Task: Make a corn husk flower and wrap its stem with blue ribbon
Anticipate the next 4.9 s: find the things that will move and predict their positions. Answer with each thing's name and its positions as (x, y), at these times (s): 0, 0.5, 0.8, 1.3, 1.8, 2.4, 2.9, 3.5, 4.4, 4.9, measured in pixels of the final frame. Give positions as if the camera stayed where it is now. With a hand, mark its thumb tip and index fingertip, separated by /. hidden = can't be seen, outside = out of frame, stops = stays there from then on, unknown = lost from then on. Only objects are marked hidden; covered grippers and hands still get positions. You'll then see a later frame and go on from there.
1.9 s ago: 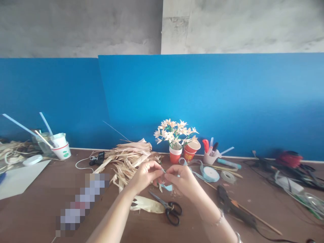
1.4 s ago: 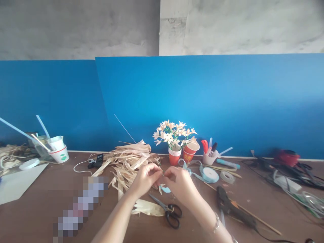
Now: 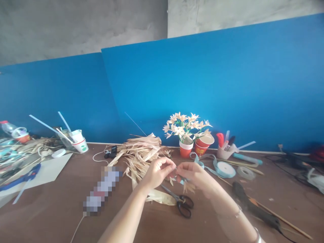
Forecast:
corn husk flower on wire stem: (175, 169) (175, 166) (175, 167) (176, 174) (175, 170) (174, 187) (174, 180) (172, 174) (174, 171) (174, 169)
light blue ribbon strip: (181, 181) (178, 178) (179, 180) (184, 185) (181, 182) (171, 190) (172, 189) (173, 188) (178, 191) (180, 192)
left hand: (177, 166)/(176, 170) (176, 166)/(173, 168) (176, 167)/(175, 166) (180, 170)/(176, 173) (176, 170)/(176, 171) (175, 182)/(172, 182) (173, 174)/(170, 175) (173, 170)/(169, 172) stops
right hand: (175, 169)/(177, 178) (181, 168)/(179, 172) (176, 169)/(177, 174) (178, 177)/(177, 180) (178, 171)/(177, 180) (172, 177)/(171, 180) (179, 168)/(176, 169) (180, 167)/(175, 166) (178, 171)/(176, 173) (180, 172)/(175, 173)

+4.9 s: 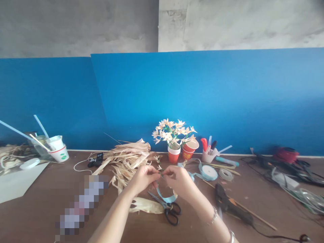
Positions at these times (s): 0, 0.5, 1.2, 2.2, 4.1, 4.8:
corn husk flower on wire stem: (161, 175) (160, 172) (161, 174) (162, 177) (161, 188) (161, 185)
light blue ribbon strip: (167, 198) (164, 197) (167, 197) (166, 194) (160, 198) (169, 199)
left hand: (162, 175)/(159, 178) (163, 171)/(159, 176) (162, 176)/(162, 173) (160, 175)/(159, 176) (159, 182)/(158, 181) (158, 180)/(157, 179)
right hand: (167, 177)/(162, 178) (164, 174)/(162, 177) (165, 176)/(163, 180) (167, 176)/(163, 177) (159, 195)/(158, 199) (162, 176)/(164, 184)

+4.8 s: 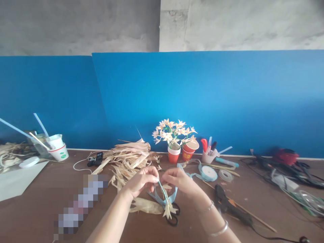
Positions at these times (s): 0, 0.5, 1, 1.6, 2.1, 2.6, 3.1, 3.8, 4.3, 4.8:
corn husk flower on wire stem: (160, 185) (158, 182) (162, 178) (161, 181) (161, 182) (162, 181) stops
light blue ribbon strip: (169, 200) (174, 197) stops
left hand: (158, 180)/(157, 179) (159, 175)/(158, 175) (164, 175)/(161, 175) (163, 177)/(161, 178) (163, 179)/(161, 179) (165, 181)/(161, 182) (165, 177)/(162, 179) (163, 177)/(161, 179) (166, 179)/(165, 181) (167, 179)/(165, 180)
right hand: (161, 176)/(163, 184) (162, 182)/(166, 186) (160, 180)/(164, 183) (171, 163)/(165, 163) (167, 165)/(162, 166) (166, 170)/(160, 169) (164, 168)/(159, 168) (163, 168)/(159, 166) (162, 171)/(159, 172) (163, 170)/(162, 171)

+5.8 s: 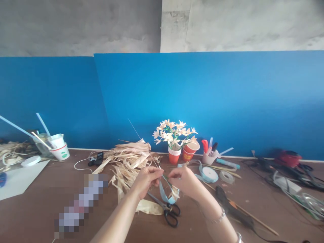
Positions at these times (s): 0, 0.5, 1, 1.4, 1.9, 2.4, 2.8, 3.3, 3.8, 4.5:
corn husk flower on wire stem: (164, 178) (162, 173) (162, 171) (162, 172) (161, 171) (162, 175) (162, 170) (162, 172) (164, 176) (163, 174)
light blue ribbon strip: (167, 197) (165, 196) (168, 197) (168, 197) (165, 192) (164, 188) (166, 191) (167, 195) (163, 194) (166, 197)
right hand: (172, 180)/(168, 183) (165, 174)/(163, 175) (166, 172)/(162, 173) (167, 173)/(163, 176) (165, 172)/(163, 174) (163, 177)/(163, 181) (167, 170)/(163, 173) (163, 173)/(163, 176) (162, 174)/(162, 178) (164, 176)/(162, 175)

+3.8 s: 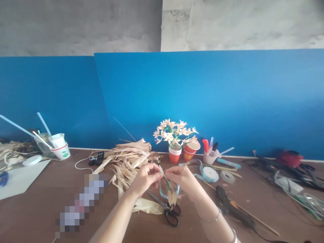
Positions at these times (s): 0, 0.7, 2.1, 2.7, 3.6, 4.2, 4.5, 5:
light blue ribbon strip: (164, 194) (167, 197) (165, 193) (165, 195) (164, 191) (163, 189) (168, 193) (171, 193)
right hand: (163, 173)/(163, 178) (165, 175)/(163, 175) (167, 174)/(166, 179) (163, 178)/(164, 178) (164, 183)/(166, 187) (168, 173)/(166, 180) (166, 176)/(166, 182) (167, 184)/(164, 182)

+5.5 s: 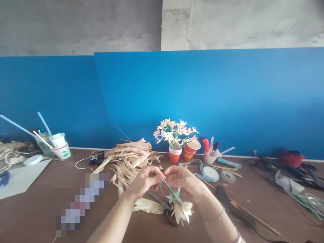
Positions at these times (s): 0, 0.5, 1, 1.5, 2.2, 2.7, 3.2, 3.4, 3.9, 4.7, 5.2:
corn husk flower on wire stem: (166, 182) (165, 177) (165, 172) (164, 178) (164, 178) (165, 182) (166, 185) (164, 182) (164, 174) (164, 173) (165, 182)
light blue ribbon strip: (169, 195) (167, 195) (169, 194) (164, 188) (165, 196) (162, 189) (163, 185) (162, 183) (162, 180) (168, 193) (165, 192)
left hand: (165, 177)/(163, 181) (165, 171)/(162, 176) (167, 174)/(166, 172) (165, 180)/(165, 179) (167, 176)/(162, 178) (163, 179)/(161, 180) (164, 180)/(163, 182) (163, 175)/(160, 180) (164, 170)/(163, 174) (164, 174)/(161, 174) (164, 178)/(162, 181)
right hand: (168, 184)/(165, 175) (168, 175)/(166, 171) (168, 173)/(167, 177) (167, 182)/(167, 187) (166, 181)/(167, 184) (168, 190)/(170, 193) (169, 194)/(168, 196) (165, 187)/(162, 187) (166, 174)/(164, 178) (167, 174)/(165, 178) (165, 185)/(167, 189)

